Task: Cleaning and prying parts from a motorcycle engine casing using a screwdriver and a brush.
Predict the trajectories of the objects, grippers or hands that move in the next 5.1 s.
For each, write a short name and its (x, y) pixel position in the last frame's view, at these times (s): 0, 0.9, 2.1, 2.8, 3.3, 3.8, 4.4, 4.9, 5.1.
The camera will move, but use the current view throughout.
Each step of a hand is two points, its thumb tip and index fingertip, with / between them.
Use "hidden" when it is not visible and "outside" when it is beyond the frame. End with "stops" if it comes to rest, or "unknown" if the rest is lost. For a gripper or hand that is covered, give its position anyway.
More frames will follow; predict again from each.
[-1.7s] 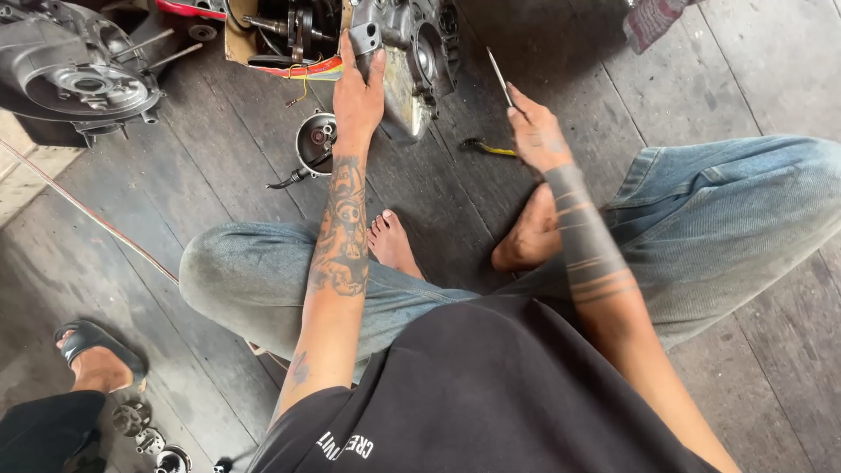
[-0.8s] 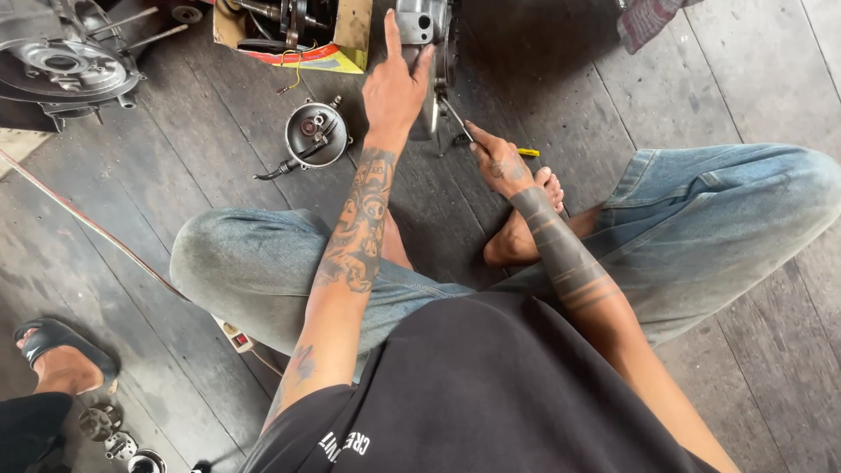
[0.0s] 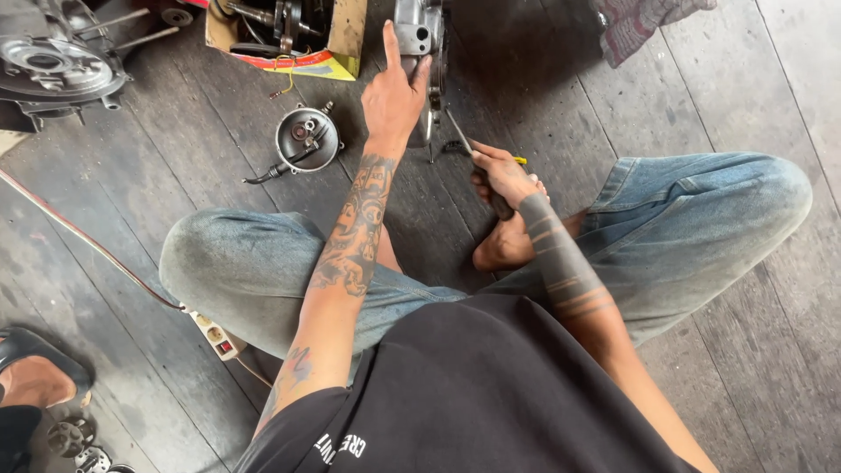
grey metal engine casing half: (423, 55) (419, 55) (418, 46) (419, 47) (420, 45) (419, 47) (414, 38) (410, 29) (413, 29)
dark-handled flat screwdriver: (476, 160) (467, 155) (461, 151) (468, 141) (469, 148) (468, 144) (525, 104) (554, 75) (603, 21)
right hand: (477, 155)/(463, 141) (468, 151)/(456, 138) (462, 150)/(449, 136) (474, 151)/(462, 129) (475, 153)/(463, 134) (474, 152)/(464, 127) (522, 106)/(530, 94) (567, 73)/(554, 63) (626, 12)/outside

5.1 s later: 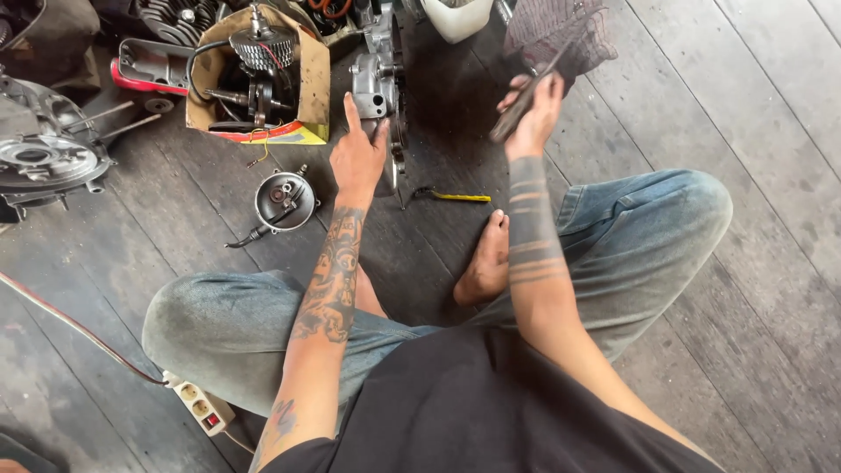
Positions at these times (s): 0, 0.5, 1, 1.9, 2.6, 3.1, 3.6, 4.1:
dark-handled flat screwdriver: (532, 87) (453, 187) (440, 197) (432, 199) (440, 193) (455, 184) stops
right hand: (548, 79)/(542, 66) (450, 190)/(445, 187) (442, 200)/(446, 206) (434, 202)/(436, 205) (441, 197)/(445, 198) (452, 188)/(458, 191) (457, 180)/(460, 177) (460, 185)/(462, 180)

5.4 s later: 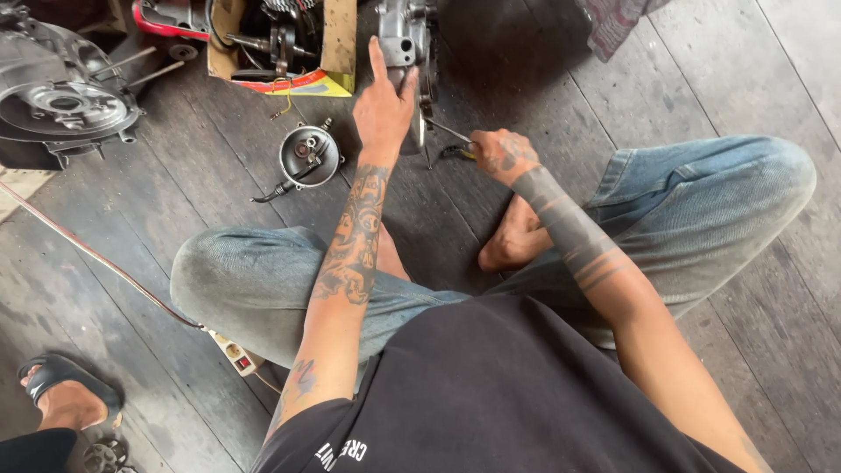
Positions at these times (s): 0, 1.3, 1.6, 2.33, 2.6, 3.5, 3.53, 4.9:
grey metal engine casing half: (409, 58) (419, 68) (419, 66) (416, 62) (416, 51) (420, 64) (420, 61) (417, 75)
dark-handled flat screwdriver: (478, 146) (468, 165) (470, 164) (482, 81) (505, 64) (485, 101) (481, 102) (479, 116)
left hand: (414, 72)/(368, 41) (410, 80)/(373, 41) (412, 81)/(374, 44) (406, 90)/(372, 43) stops
right hand: (479, 151)/(481, 153) (467, 169)/(470, 170) (470, 167)/(473, 170) (487, 87)/(489, 91) (505, 67)/(510, 69) (487, 107)/(489, 110) (480, 115)/(481, 117) (478, 119)/(480, 122)

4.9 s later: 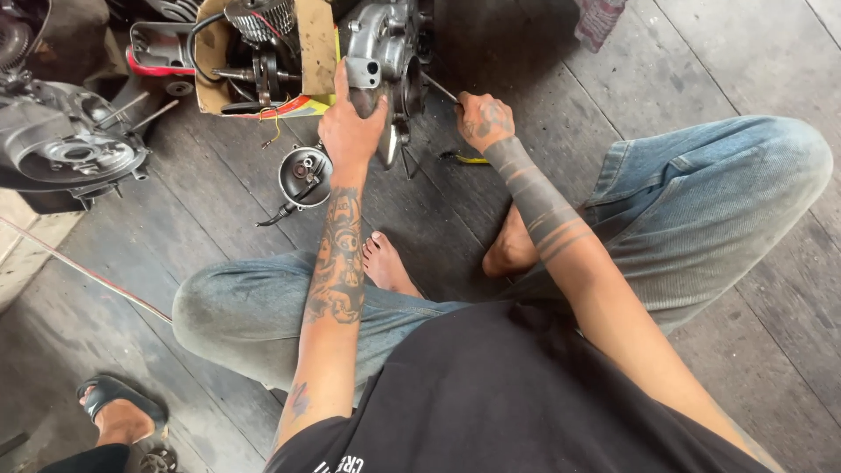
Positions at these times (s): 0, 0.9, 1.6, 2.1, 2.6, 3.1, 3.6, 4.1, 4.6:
grey metal engine casing half: (389, 75) (384, 74) (367, 127) (362, 138) (362, 137) (365, 134) (363, 124) stops
dark-handled flat screwdriver: (464, 105) (463, 132) (467, 157) (445, 150) (446, 150) (470, 130) (417, 78) (425, 75) (457, 106)
left hand: (381, 99)/(338, 60) (379, 103)/(334, 65) (339, 164)/(304, 136) (330, 171)/(297, 143) (329, 171)/(295, 143) (334, 172)/(298, 143) (338, 169)/(302, 137) stops
right hand: (463, 109)/(466, 111) (465, 137)/(471, 143) (468, 162)/(464, 155) (448, 163)/(448, 163) (442, 152)/(444, 156) (471, 132)/(467, 130) (423, 86)/(409, 61) (430, 85)/(416, 64) (458, 112)/(450, 101)

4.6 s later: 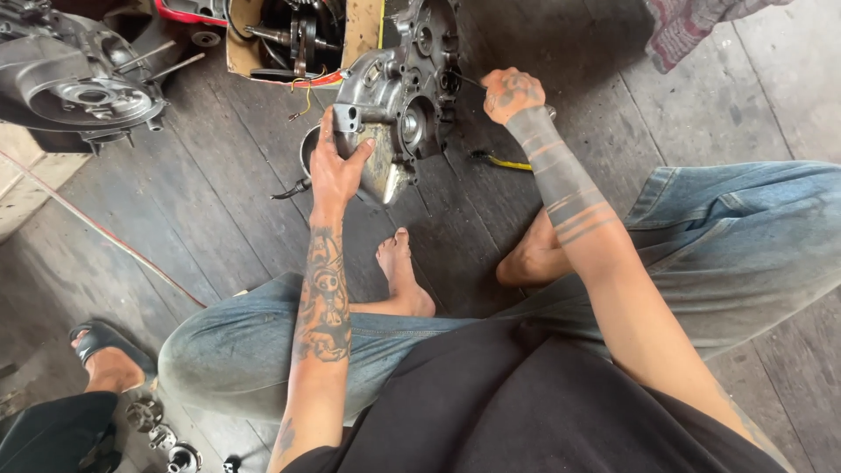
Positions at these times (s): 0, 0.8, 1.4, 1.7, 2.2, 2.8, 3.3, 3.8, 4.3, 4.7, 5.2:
grey metal engine casing half: (397, 105) (399, 101) (402, 103) (405, 104) (405, 102) (404, 99) (404, 103) (401, 101) (405, 100) (417, 97) (477, 128)
dark-handled flat screwdriver: (497, 89) (496, 92) (493, 93) (499, 101) (493, 107) (495, 119) (494, 122) (486, 129) (491, 121) (527, 93) (621, 50)
left hand: (369, 148)/(333, 108) (371, 144)/(334, 104) (374, 143)/(338, 102) (375, 142)/(339, 101) (377, 143)/(341, 103) (380, 137)/(341, 98) (380, 136)/(340, 100) (379, 137)/(338, 100) (383, 137)/(342, 100) (409, 155)/(371, 107) (497, 200)/(511, 159)
right hand: (497, 97)/(490, 83) (503, 98)/(489, 90) (498, 99)/(491, 89) (504, 105)/(494, 96) (498, 112)/(486, 103) (493, 120)/(498, 124) (488, 123)/(492, 130) (478, 141)/(476, 128) (489, 130)/(483, 117) (526, 100)/(520, 90) (621, 53)/(613, 32)

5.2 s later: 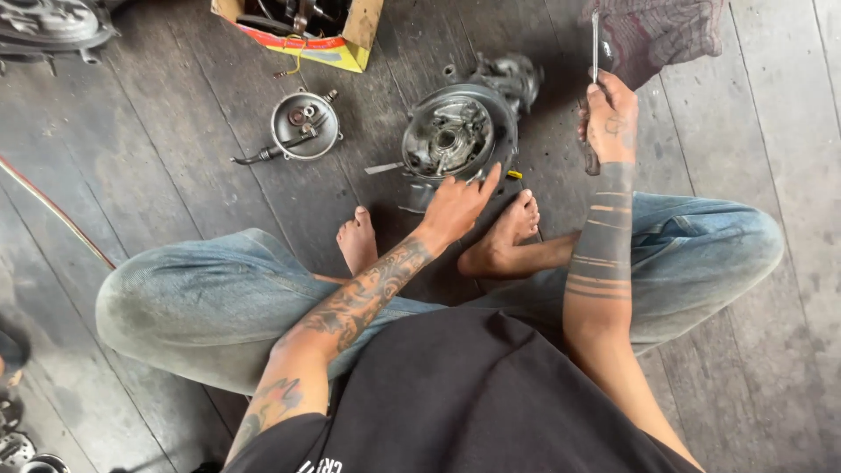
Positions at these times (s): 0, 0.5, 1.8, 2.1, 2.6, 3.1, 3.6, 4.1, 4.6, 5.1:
grey metal engine casing half: (467, 127) (460, 133) (441, 127) (442, 127) (440, 121) (441, 122) (442, 121) stops
dark-handled flat screwdriver: (594, 89) (575, 103) (508, 173) (518, 164) (514, 155) (507, 161) (509, 158) (509, 154) (585, 129) (639, 79)
left hand: (471, 198)/(493, 161) (452, 203)/(465, 187) (414, 190)/(421, 179) (414, 188)/(422, 179) (413, 189)/(421, 180) (416, 187)/(424, 183) (431, 186)/(432, 192) stops
right hand: (595, 91)/(589, 74) (576, 105)/(570, 89) (512, 161)/(505, 143) (515, 169)/(513, 148) (505, 183)/(514, 150) (494, 177)/(510, 153) (500, 182)/(516, 147) (492, 182)/(511, 148) (595, 138)/(585, 104) (638, 72)/(685, 41)

